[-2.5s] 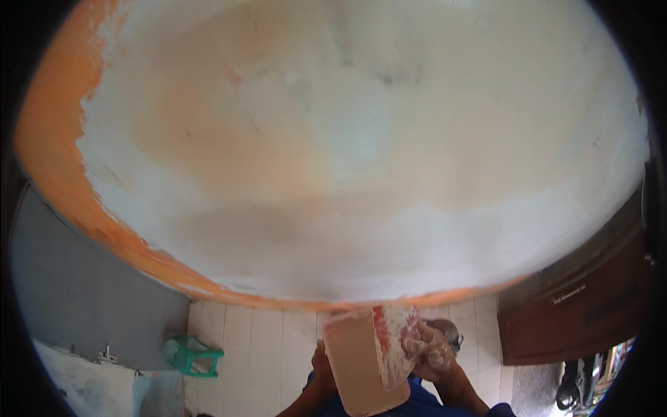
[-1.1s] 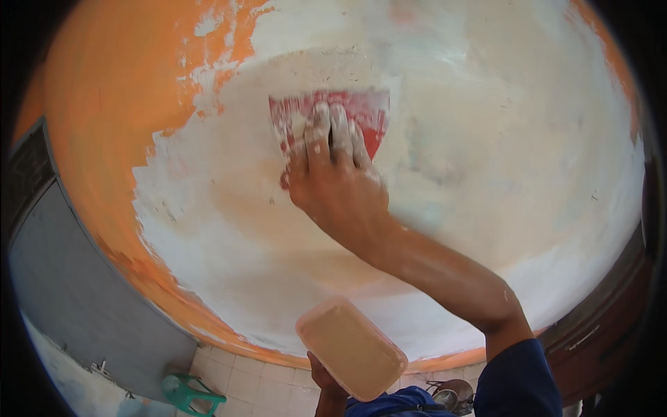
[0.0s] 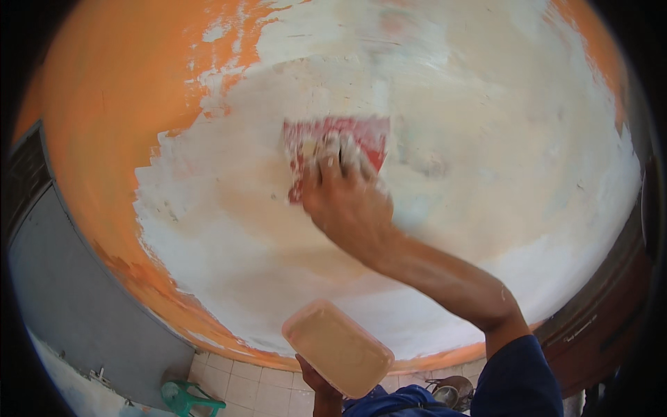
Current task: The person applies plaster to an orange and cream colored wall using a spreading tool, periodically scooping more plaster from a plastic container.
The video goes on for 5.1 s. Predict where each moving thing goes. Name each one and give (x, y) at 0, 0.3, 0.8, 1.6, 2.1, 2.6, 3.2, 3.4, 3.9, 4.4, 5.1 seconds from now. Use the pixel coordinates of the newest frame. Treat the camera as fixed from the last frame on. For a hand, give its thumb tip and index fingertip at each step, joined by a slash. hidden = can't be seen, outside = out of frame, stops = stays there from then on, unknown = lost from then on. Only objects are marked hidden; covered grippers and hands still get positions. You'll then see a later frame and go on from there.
red plaster scraper: (335, 152) (330, 75) (301, 105) (324, 101) (310, 39) (311, 48) (311, 61) (332, 97) (320, 123) (319, 114) (317, 100)
pink plastic plaster container: (338, 348) (337, 352) (331, 358) (333, 354) (331, 354) stops
left hand: (295, 356)/(311, 336) (294, 359)/(312, 338) (293, 363)/(306, 344) (295, 360)/(308, 340) (293, 360)/(306, 341) (288, 363)/(304, 342) (288, 361)/(304, 343) (290, 361)/(305, 343) (294, 363)/(307, 346) (286, 368)/(302, 344) (289, 363)/(302, 344)
right hand: (326, 173)/(324, 157) (320, 116)/(320, 108) (288, 137)/(301, 131) (312, 140)/(312, 121) (315, 98)/(313, 83) (337, 107)/(335, 91) (316, 140)/(323, 119) (325, 149)/(323, 128) (336, 113)/(331, 101) outside (334, 74)/(339, 74)

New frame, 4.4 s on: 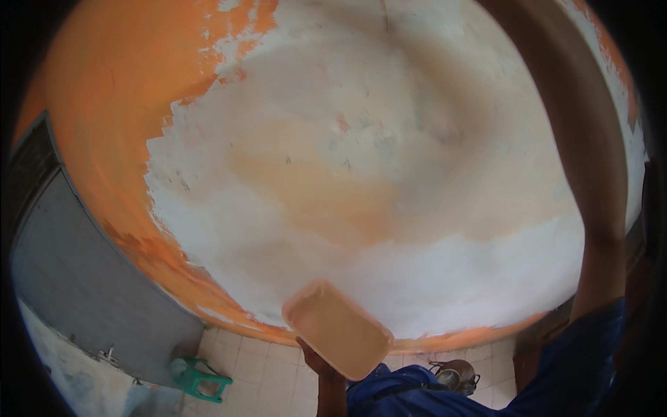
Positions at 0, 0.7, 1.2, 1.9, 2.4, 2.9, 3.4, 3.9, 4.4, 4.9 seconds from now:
red plaster scraper: (336, 76) (334, 62) (334, 57) (334, 50) (338, 96) (348, 176) (354, 235) (416, 289) (456, 324) (449, 328)
pink plastic plaster container: (338, 329) (336, 328) (337, 328) (332, 327) (339, 330) (339, 331) (344, 335) (365, 345) (383, 357) (383, 353)
left hand: (295, 340)/(312, 316) (298, 335)/(312, 315) (300, 334)/(313, 315) (295, 334)/(306, 316) (303, 335)/(314, 316) (303, 335)/(314, 315) (305, 342)/(319, 321) (330, 342)/(338, 326) (351, 351)/(365, 337) (349, 354)/(366, 334)
right hand: outside (351, 37)/(356, 37) outside (356, 18)/(364, 15) (348, 126)/(346, 111) outside (378, 263)/(352, 253) (433, 306)/(425, 288) (468, 337)/(466, 321) (451, 338)/(459, 326)

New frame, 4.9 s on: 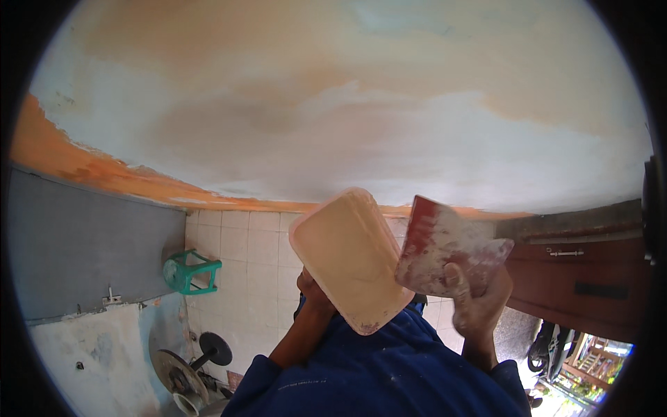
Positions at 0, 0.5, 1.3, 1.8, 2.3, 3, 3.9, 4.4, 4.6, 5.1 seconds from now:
red plaster scraper: (448, 250) (397, 262) (385, 262) (368, 264) (367, 256) (353, 252) (364, 255) (356, 263) (358, 263) (363, 267)
pink plastic plaster container: (351, 261) (358, 259) (355, 265) (354, 266) (350, 266) (344, 267) (340, 272) (342, 278) stops
left hand: (305, 262)/(329, 229) (307, 251)/(347, 226) (300, 254)/(342, 228) (302, 256)/(339, 234) (310, 259)/(329, 240) (321, 261)/(329, 242) (301, 256)/(311, 236) (303, 263)/(320, 245) (301, 261)/(313, 246) (308, 263)/(324, 246)
right hand: (448, 271)/(462, 249) (398, 282)/(412, 253) (394, 279)/(414, 245) (383, 285)/(395, 259) (380, 281)/(394, 255) (364, 275)/(386, 246) (380, 283)/(399, 248) (374, 286)/(391, 262) (373, 283)/(394, 253) (379, 293)/(404, 257)

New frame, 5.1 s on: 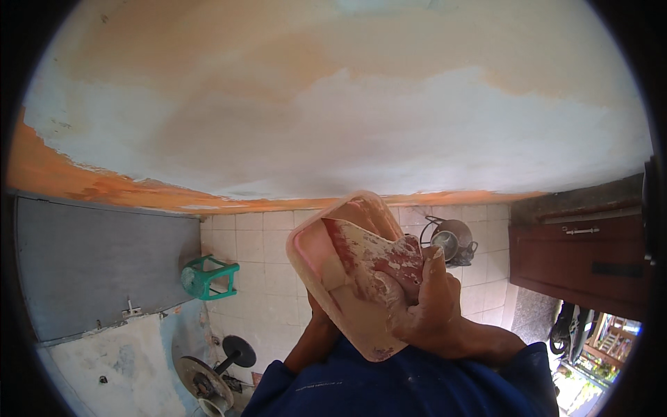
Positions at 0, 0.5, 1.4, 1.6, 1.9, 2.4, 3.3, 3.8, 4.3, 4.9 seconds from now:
red plaster scraper: (370, 263) (357, 263) (345, 273) (344, 272) (344, 257) (341, 269) (335, 272) (331, 260) (338, 272) (332, 276)
right hand: (388, 289)/(412, 249) (376, 283)/(398, 256) (369, 295)/(384, 260) (366, 295)/(385, 260) (360, 280)/(387, 243) (353, 287)/(365, 245) (353, 294)/(372, 265) (344, 294)/(362, 263) (363, 300)/(380, 261) (353, 310)/(367, 270)

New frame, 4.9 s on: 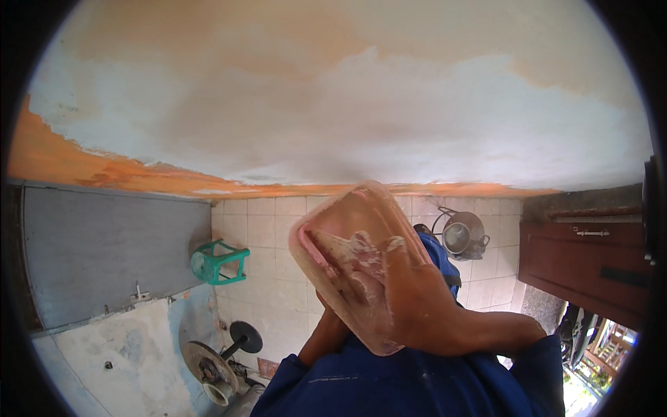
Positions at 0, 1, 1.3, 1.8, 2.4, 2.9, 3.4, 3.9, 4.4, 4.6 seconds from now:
red plaster scraper: (351, 265) (365, 242) (352, 233) (369, 249) (406, 254) (451, 209) (449, 218) (458, 202) (465, 193) (468, 190)
pink plastic plaster container: hidden hidden hidden (371, 261) (377, 255) (373, 233) (373, 226) (385, 229) (390, 218) (387, 212)
right hand: (372, 301)/(388, 260) (382, 279)/(399, 245) (367, 259)/(381, 229) (382, 270)/(387, 234) (424, 254)/(421, 230) (451, 239)/(451, 217) (448, 239)/(459, 226) (466, 226)/(466, 210) (497, 218)/(465, 184) (502, 218)/(466, 200)

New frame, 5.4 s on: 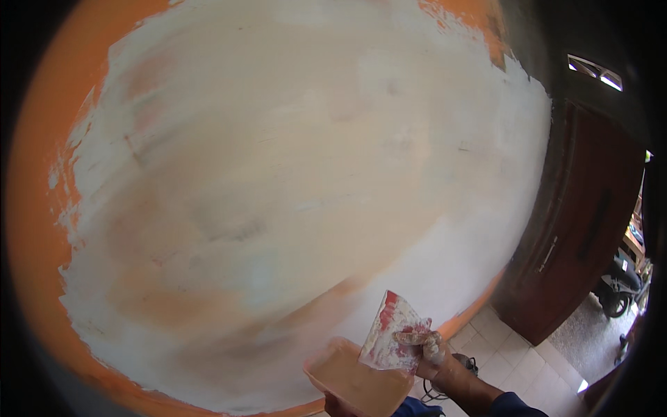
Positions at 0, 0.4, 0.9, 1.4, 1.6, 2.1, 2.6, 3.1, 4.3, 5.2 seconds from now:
red plaster scraper: (394, 335) (392, 333) (399, 330) (492, 155) (429, 102) (416, 175) (443, 114) (438, 90) (444, 119) (493, 76)
left hand: (329, 388)/(344, 366) (341, 386)/(356, 368) (371, 393)/(373, 381) (347, 400)/(361, 378) (346, 403)/(358, 385) (335, 406)/(349, 389) (341, 403)/(355, 383) (339, 399)/(348, 381) (346, 403)/(358, 387) (352, 405)/(360, 390)
right hand: (422, 332)/(390, 334) (426, 332)/(392, 329) (431, 338)/(402, 324) (489, 160)/(489, 144) (439, 123)/(449, 103) (429, 198)/(424, 183) (466, 133)/(462, 119) (460, 108)/(462, 103) (455, 140)/(457, 135) (492, 99)/(493, 94)

